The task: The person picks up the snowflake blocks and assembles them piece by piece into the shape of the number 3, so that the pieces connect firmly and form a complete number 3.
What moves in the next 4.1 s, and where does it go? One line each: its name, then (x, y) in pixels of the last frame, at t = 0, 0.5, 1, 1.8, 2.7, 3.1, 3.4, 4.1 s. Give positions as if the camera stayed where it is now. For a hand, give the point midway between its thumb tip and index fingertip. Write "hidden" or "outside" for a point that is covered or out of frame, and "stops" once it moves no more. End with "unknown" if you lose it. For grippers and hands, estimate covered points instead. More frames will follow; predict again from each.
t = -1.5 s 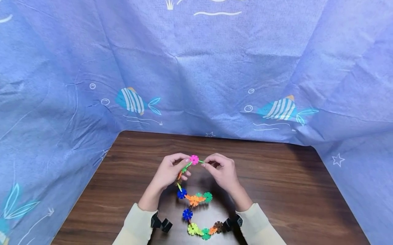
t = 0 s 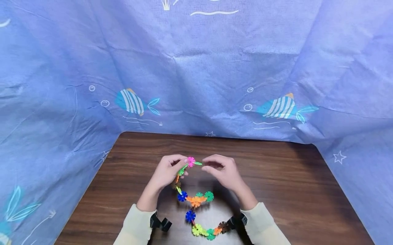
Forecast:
multicolored snowflake block assembly: (195, 201) (185, 203) (186, 204) (187, 202) (190, 201) (193, 202) (194, 200) (202, 192)
pink snowflake block: (191, 162) (181, 163) (181, 163) (184, 161) (188, 162) (191, 163) (192, 161) (213, 155)
light green snowflake block: (198, 163) (187, 165) (187, 165) (190, 164) (195, 163) (198, 164) (198, 164) (218, 159)
teal green snowflake block: (200, 195) (200, 195) (201, 195) (202, 167) (202, 164) (204, 165) (203, 165) (222, 163)
left hand: (189, 162) (179, 162) (178, 163) (182, 160) (187, 160) (190, 161) (190, 159) (195, 166)
right hand: (203, 167) (205, 191) (201, 194) (204, 169) (204, 164) (204, 166) (205, 165) (224, 164)

